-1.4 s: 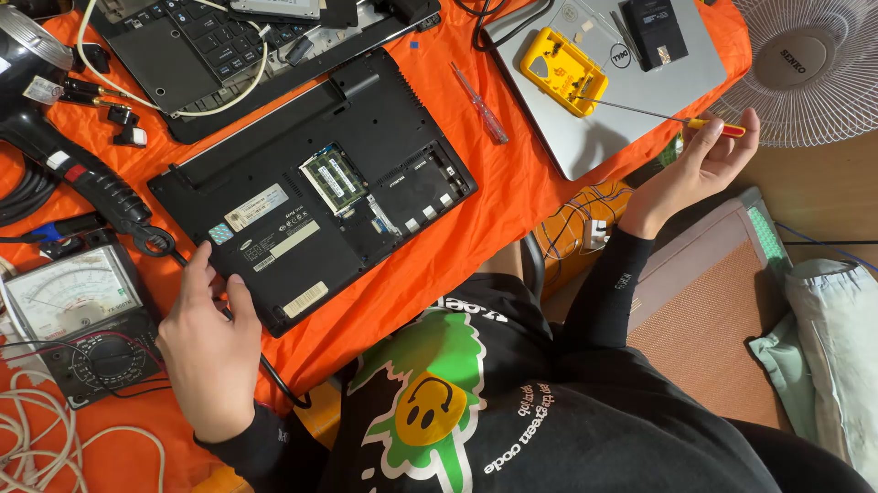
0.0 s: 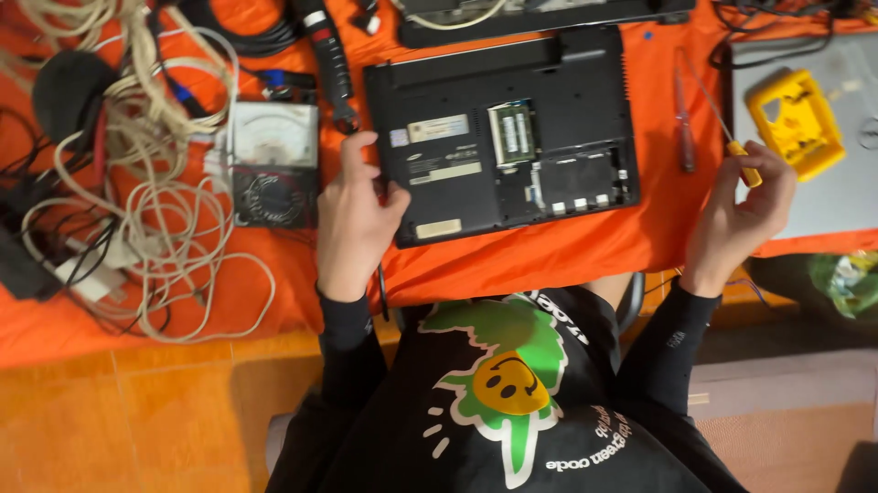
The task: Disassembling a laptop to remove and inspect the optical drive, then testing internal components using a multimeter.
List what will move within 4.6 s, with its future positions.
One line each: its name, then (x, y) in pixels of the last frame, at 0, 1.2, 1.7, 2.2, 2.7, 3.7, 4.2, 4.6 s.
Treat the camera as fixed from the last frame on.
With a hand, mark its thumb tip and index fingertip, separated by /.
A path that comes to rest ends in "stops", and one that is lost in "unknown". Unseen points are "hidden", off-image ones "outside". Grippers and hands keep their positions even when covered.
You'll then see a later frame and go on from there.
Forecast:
yellow and red screwdriver: (731, 142) (675, 144) stops
silver optical drive: hidden (404, 195) (389, 194) (391, 201) (385, 201) (395, 152) (464, 154) (497, 178)
black Samsung laptop: (501, 134) (503, 139) (507, 132) (503, 131) (504, 136) (515, 133) (557, 140) (557, 140)
left hand: (392, 183)/(365, 134) (411, 194)/(374, 141) (384, 195)/(340, 146) (416, 262)/(385, 139) (388, 261)/(372, 151) (407, 243)/(351, 107) (390, 188)/(491, 158) (475, 233)/(485, 124)
right hand: (733, 164)/(739, 165) (493, 229)/(523, 164) (494, 229)/(523, 164) (493, 228)/(521, 165) (499, 229)/(524, 164) (507, 231)/(530, 170) (476, 250)/(543, 108) (477, 236)/(514, 116)

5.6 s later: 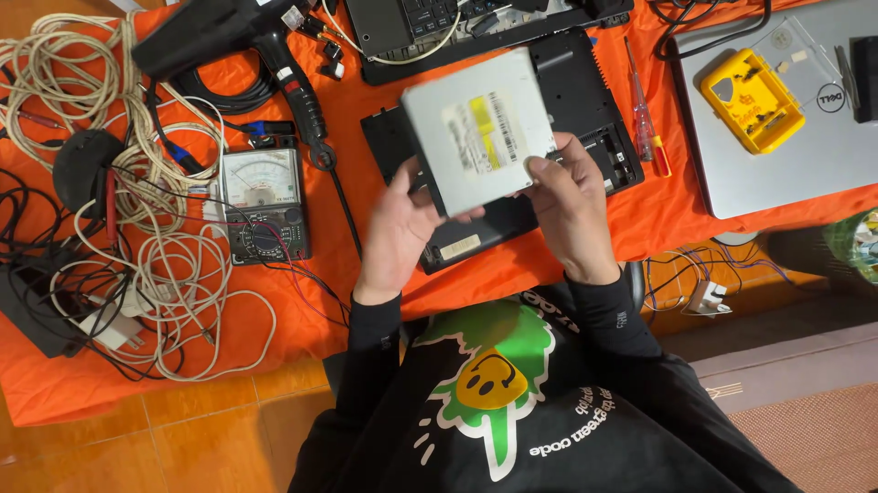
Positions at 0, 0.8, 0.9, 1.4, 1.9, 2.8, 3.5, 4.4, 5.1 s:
yellow and red screwdriver: (654, 134) (654, 134) (666, 135) (731, 138) (696, 214) (585, 213) (585, 208) (524, 210) (548, 204)
silver optical drive: (480, 133) (398, 198) (396, 179) (408, 145) (417, 140) (427, 137) (428, 135) (423, 142) (426, 134)
left hand: (390, 193)/(451, 156) (451, 231)/(405, 136) (437, 228)/(393, 138) (395, 192)/(402, 156) (411, 183)/(423, 148) (416, 184)/(433, 150) (417, 181)/(437, 147) (410, 178)/(438, 155) (437, 196)/(428, 161)
right hand: (537, 162)/(531, 147) (526, 195)/(514, 170) (612, 144)/(613, 125) (737, 155)/(740, 149) (776, 228)/(768, 199) (639, 227)/(638, 209) (638, 214)/(636, 201) (545, 226)/(576, 203) (576, 225)/(622, 191)

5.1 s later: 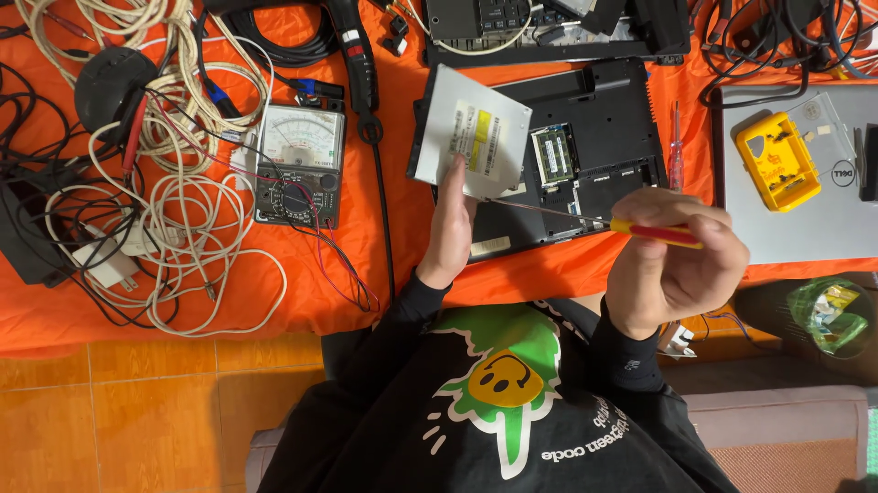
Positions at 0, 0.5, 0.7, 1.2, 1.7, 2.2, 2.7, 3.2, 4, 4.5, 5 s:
yellow and red screwdriver: (612, 225) (607, 227) (598, 235) (633, 247) (635, 240) (653, 233) (664, 222) (660, 217) (656, 223) (660, 217) (664, 215)
silver optical drive: (471, 134) (485, 134) (486, 137) (505, 142) (512, 136) (510, 136) (521, 146) (515, 144) (503, 137) stops
left hand: (469, 198)/(464, 161) (470, 165)/(487, 160) (472, 165)/(492, 151) (488, 195)/(491, 168) (492, 183)/(504, 173) (501, 195)/(502, 183) (520, 207)/(525, 200) (516, 207)/(520, 197) (508, 199)/(513, 191) (504, 199)/(504, 179) (503, 195)/(506, 178)
right hand: (642, 250)/(699, 224) (630, 243)/(679, 218) (603, 250)/(649, 231) (628, 266)/(703, 249) (627, 257)/(702, 243) (659, 254)/(743, 234) (684, 230)/(759, 212) (674, 223)/(751, 202) (673, 239)/(737, 217) (681, 227)/(743, 209) (694, 220)/(750, 207)

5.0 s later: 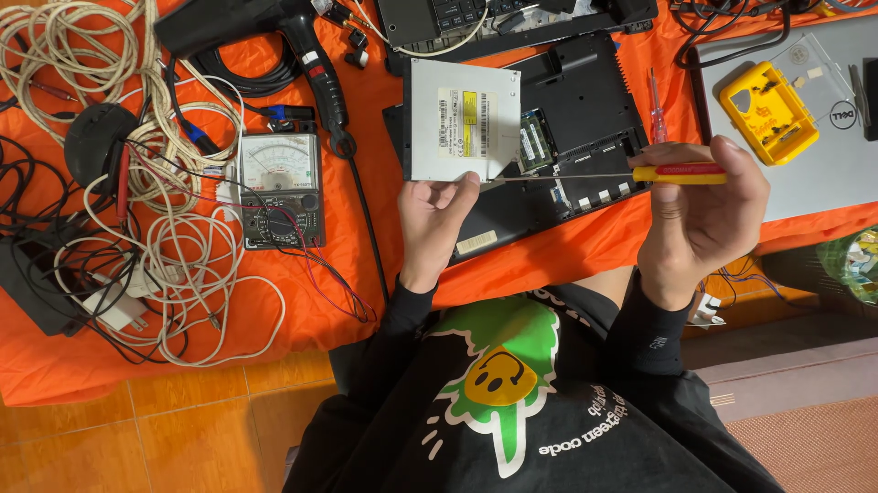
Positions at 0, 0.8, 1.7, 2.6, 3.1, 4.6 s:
yellow and red screwdriver: (632, 174) outside outside outside outside (785, 197)
left hand: (473, 179)/(475, 162) (460, 172)/(437, 132) (447, 165)/(444, 134) (450, 170)/(445, 138) (451, 171)/(448, 143) (473, 188)/(466, 156)
right hand: (662, 174)/(715, 152) outside outside outside outside (847, 203)/(857, 187)

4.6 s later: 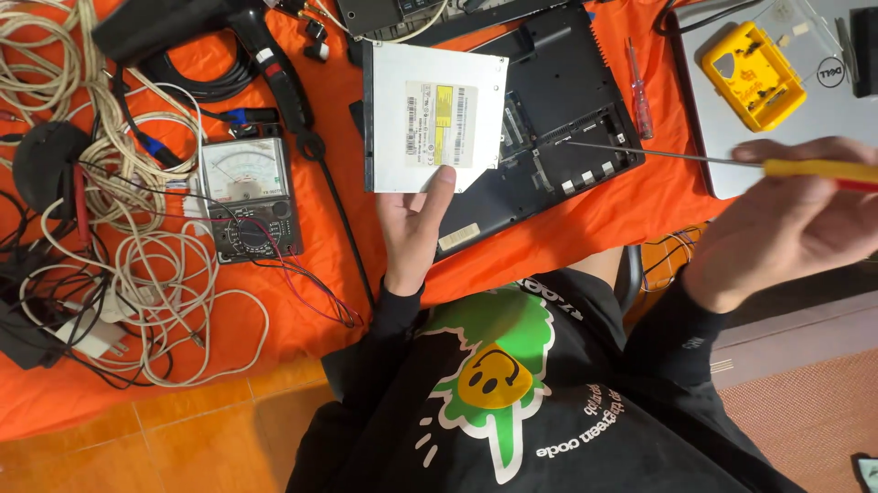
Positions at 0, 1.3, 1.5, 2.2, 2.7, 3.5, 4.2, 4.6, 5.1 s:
yellow and red screwdriver: (763, 166) (647, 179) (645, 180) (595, 187) (577, 190) (563, 187) (573, 174) (556, 177) (553, 171)
left hand: (445, 179)/(436, 145) (448, 176)/(445, 148) (449, 175)/(449, 151) (452, 176)/(454, 158) (445, 172)/(448, 159) (462, 177)/(444, 145) (468, 179)/(455, 157) (469, 181)/(449, 155) (467, 180)/(448, 155)
right hand: (826, 168)/(835, 150) (687, 197)/(737, 164) (679, 196)/(741, 157) (620, 218)/(687, 178) (614, 204)/(649, 181) (580, 194)/(618, 163) (575, 196)/(635, 150) (560, 193)/(607, 144) (552, 188)/(601, 151)

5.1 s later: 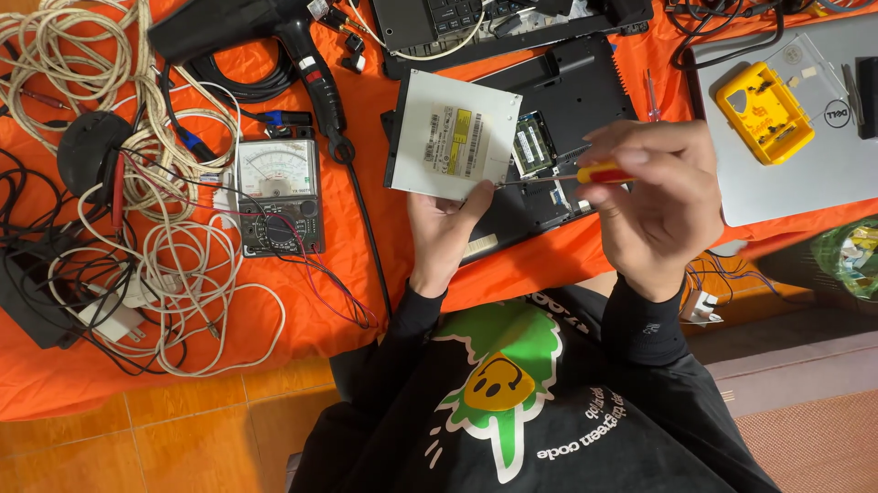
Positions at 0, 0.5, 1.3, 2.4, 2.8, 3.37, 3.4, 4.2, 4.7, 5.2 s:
yellow and red screwdriver: (578, 175) (585, 168) (598, 182) (613, 179) (625, 180) outside outside outside outside outside
left hand: (488, 187)/(471, 162) (487, 188)/(471, 161) (493, 190)/(479, 162) (492, 187)/(485, 168) (490, 190)/(483, 166) (494, 182)/(475, 143) (495, 182)/(476, 142) (496, 191)/(474, 148) (494, 190)/(472, 148) (495, 193)/(479, 157)
right hand: (575, 192)/(626, 157) (602, 168)/(654, 131) (617, 191)/(674, 152) (637, 183)/(685, 160) (649, 189)/(701, 162) outside outside outside outside outside

